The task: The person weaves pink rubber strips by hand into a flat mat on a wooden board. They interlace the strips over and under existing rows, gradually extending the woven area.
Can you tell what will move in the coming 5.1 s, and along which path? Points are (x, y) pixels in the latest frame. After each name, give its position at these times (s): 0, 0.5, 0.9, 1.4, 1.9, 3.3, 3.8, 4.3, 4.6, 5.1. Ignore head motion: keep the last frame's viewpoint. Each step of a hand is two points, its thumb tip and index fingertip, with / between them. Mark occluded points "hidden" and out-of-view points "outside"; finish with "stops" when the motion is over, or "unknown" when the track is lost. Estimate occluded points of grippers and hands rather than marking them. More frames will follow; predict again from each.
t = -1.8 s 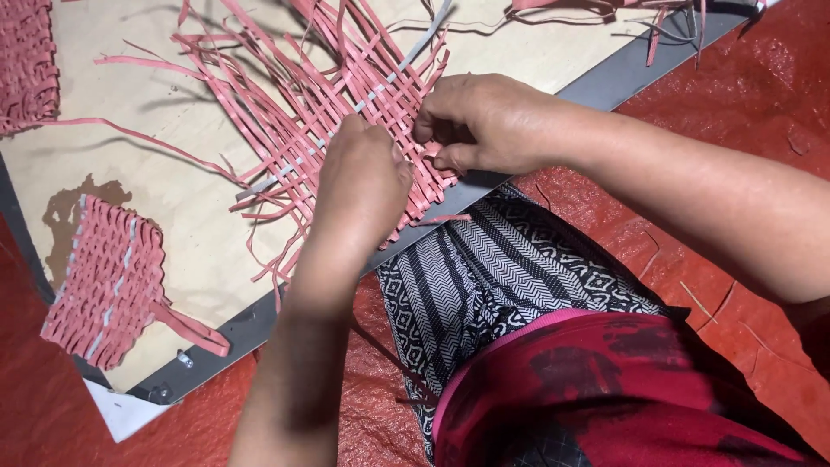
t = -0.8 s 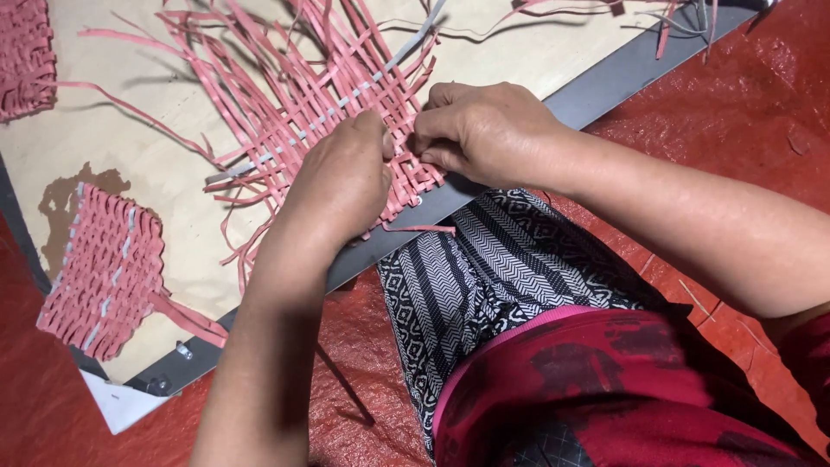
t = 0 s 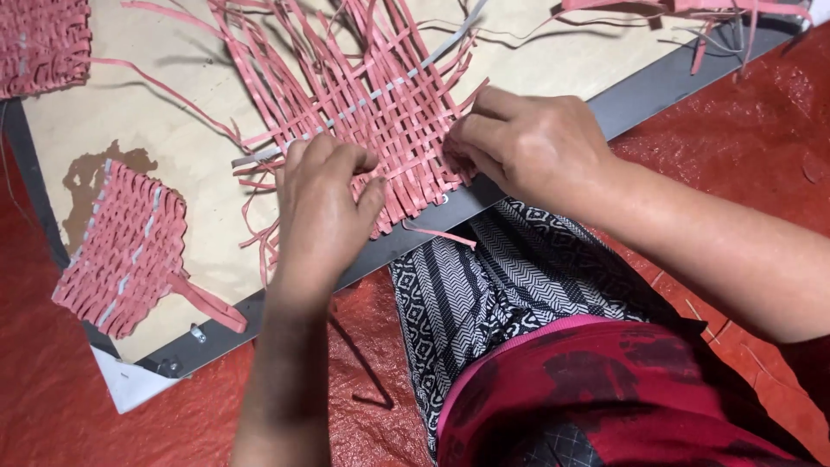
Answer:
left hand: (380, 180)/(370, 167) (383, 181)/(374, 181) (387, 166)/(390, 174) (416, 186)/(397, 166) (416, 184)/(397, 168) (430, 196)/(401, 168) (429, 206)/(401, 165) stops
right hand: (460, 138)/(462, 143) (435, 176)/(414, 165) (410, 155)/(414, 159) (432, 151)/(437, 143) (435, 154)/(445, 144) (425, 160)/(425, 150) (423, 163)/(420, 157) (424, 160)/(432, 158) (427, 152)/(423, 138) (416, 151)/(436, 153)

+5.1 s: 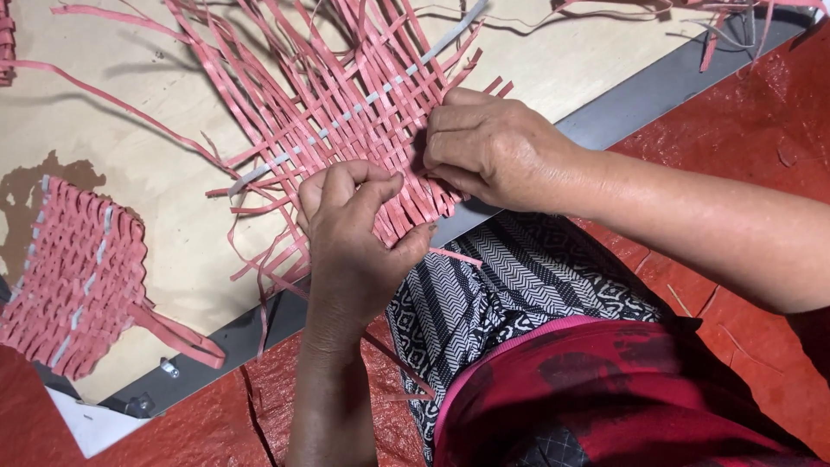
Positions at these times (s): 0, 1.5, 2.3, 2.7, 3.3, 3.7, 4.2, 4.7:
partly woven pink mat with loose strip ends: (363, 148) (356, 154) (368, 151) (364, 150) (351, 171) stops
left hand: (426, 225)/(401, 184) (425, 215)/(388, 179) (396, 184)/(386, 195) (386, 189)/(369, 196) (398, 238)/(373, 230) (415, 240)/(389, 215) stops
right hand: (413, 170)/(436, 171) (419, 172)/(421, 172) (429, 168)/(434, 176) (419, 166)/(416, 164) (432, 165)/(418, 163) (412, 199)/(399, 184) (410, 195)/(401, 185) (412, 195)/(432, 196)

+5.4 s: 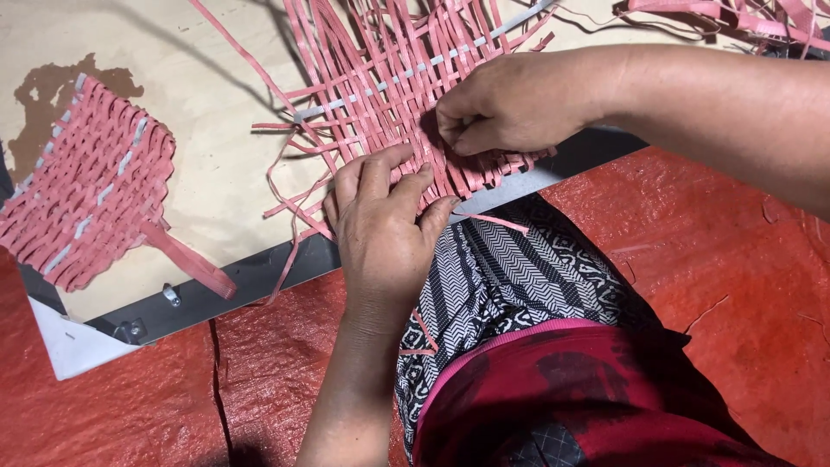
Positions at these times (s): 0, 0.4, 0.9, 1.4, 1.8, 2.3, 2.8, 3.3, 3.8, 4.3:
partly woven pink mat with loose strip ends: (412, 119) (405, 119) (406, 121) (407, 117) (408, 118) (403, 121) (414, 121) (428, 114) (428, 117) (422, 131)
short pink strip scrap: (494, 219) (494, 219) (494, 219) (494, 219) (494, 219) (494, 219) (494, 219) (494, 219) (494, 219) (474, 219)
left hand: (452, 201)/(433, 175) (453, 198)/(433, 181) (453, 201)/(430, 183) (454, 199)/(427, 185) (454, 199)/(430, 183) (456, 198)/(427, 188) (453, 203)/(432, 180) (489, 203)/(460, 145) (500, 211)/(463, 146) (456, 209)/(455, 146)
right hand: (463, 147)/(472, 152) (455, 145)/(455, 130) (455, 148)/(437, 121) (458, 156)/(457, 136) (466, 150)/(453, 136) (463, 150)/(453, 142) (503, 80)/(507, 78) (554, 165)/(555, 139) (534, 170)/(521, 156) (469, 206)/(475, 177)

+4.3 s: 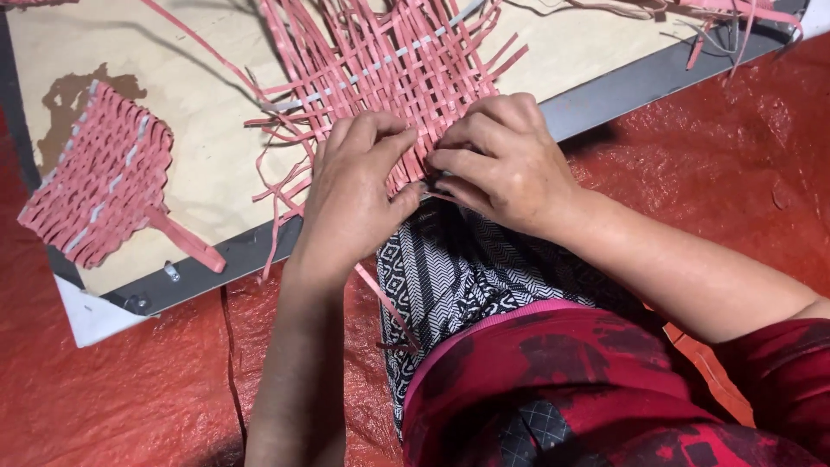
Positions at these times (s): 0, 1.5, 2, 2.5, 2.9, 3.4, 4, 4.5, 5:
partly woven pink mat with loose strip ends: (383, 114) (372, 94) (366, 119) (366, 102) (368, 97) (363, 121) stops
short pink strip scrap: (438, 196) (564, 135) hidden hidden hidden hidden hidden hidden hidden
left hand: (421, 188)/(417, 128) (361, 173)/(369, 173) (372, 212)/(374, 213) (438, 175)/(431, 140) (447, 173)/(442, 140) (474, 187)/(445, 122) (477, 196)/(441, 123) (478, 182)/(437, 126) (479, 179)/(441, 128)
right hand: (429, 182)/(431, 155) (611, 137)/(603, 135) unknown

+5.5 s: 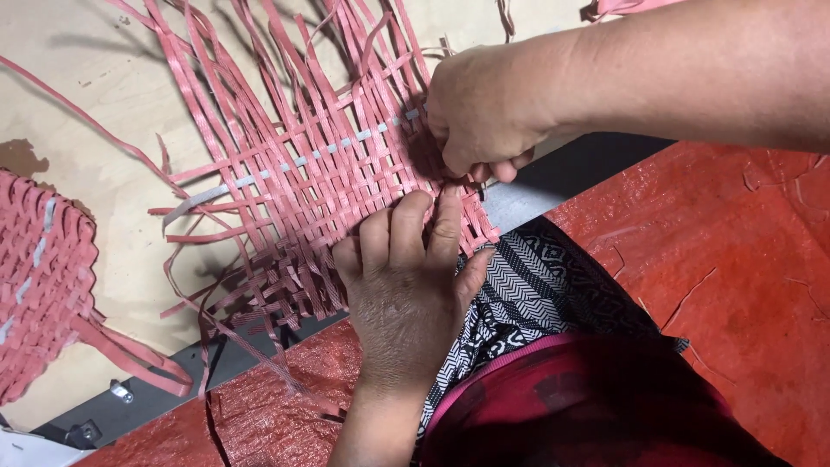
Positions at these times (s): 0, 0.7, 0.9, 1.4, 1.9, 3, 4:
left hand: (495, 257)/(451, 190) (489, 261)/(447, 194) (491, 257)/(447, 193) (490, 259)/(450, 197) (489, 261)/(452, 199) (488, 252)/(455, 186) (530, 240)/(451, 138)
right hand: (459, 166)/(475, 180) (466, 174)/(461, 153) (461, 173)/(462, 162) (454, 171)/(446, 161) (493, 193)/(476, 165) (503, 118)/(482, 112) (530, 106)/(500, 94)

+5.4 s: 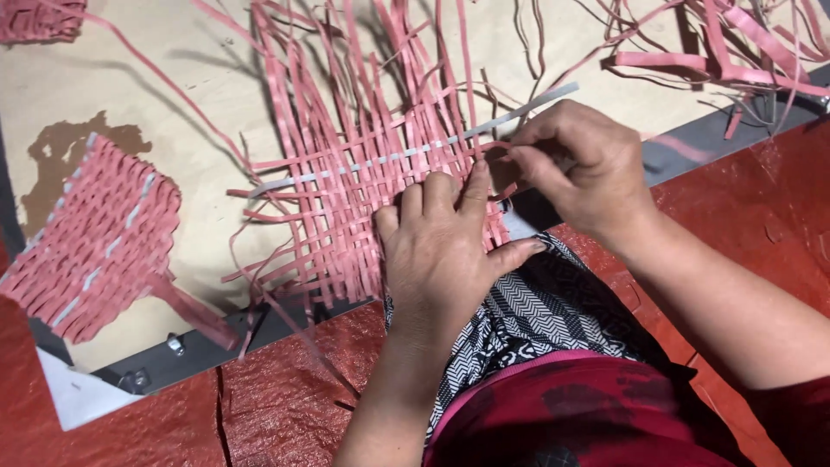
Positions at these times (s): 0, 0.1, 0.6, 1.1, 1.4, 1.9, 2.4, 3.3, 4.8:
partly woven pink mat with loose strip ends: (383, 205) (382, 206) (386, 205) (386, 208) (385, 208) (381, 207) (397, 214) (386, 226) (377, 223)
left hand: (540, 250)/(478, 164) (538, 249)/(476, 166) (542, 257)/(479, 171) (548, 257)/(482, 177) (546, 253)/(480, 177) (529, 246)/(478, 187) (482, 172)/(480, 177) (468, 196)/(451, 180) (484, 235)/(463, 211)
right hand: (514, 147)/(521, 147) (512, 143)/(522, 146) (507, 160)/(488, 138) (483, 166)/(487, 163) (479, 161)/(493, 159) (484, 162)/(493, 157) (492, 164)/(501, 158) (488, 163)/(496, 167) (472, 163)/(489, 163)

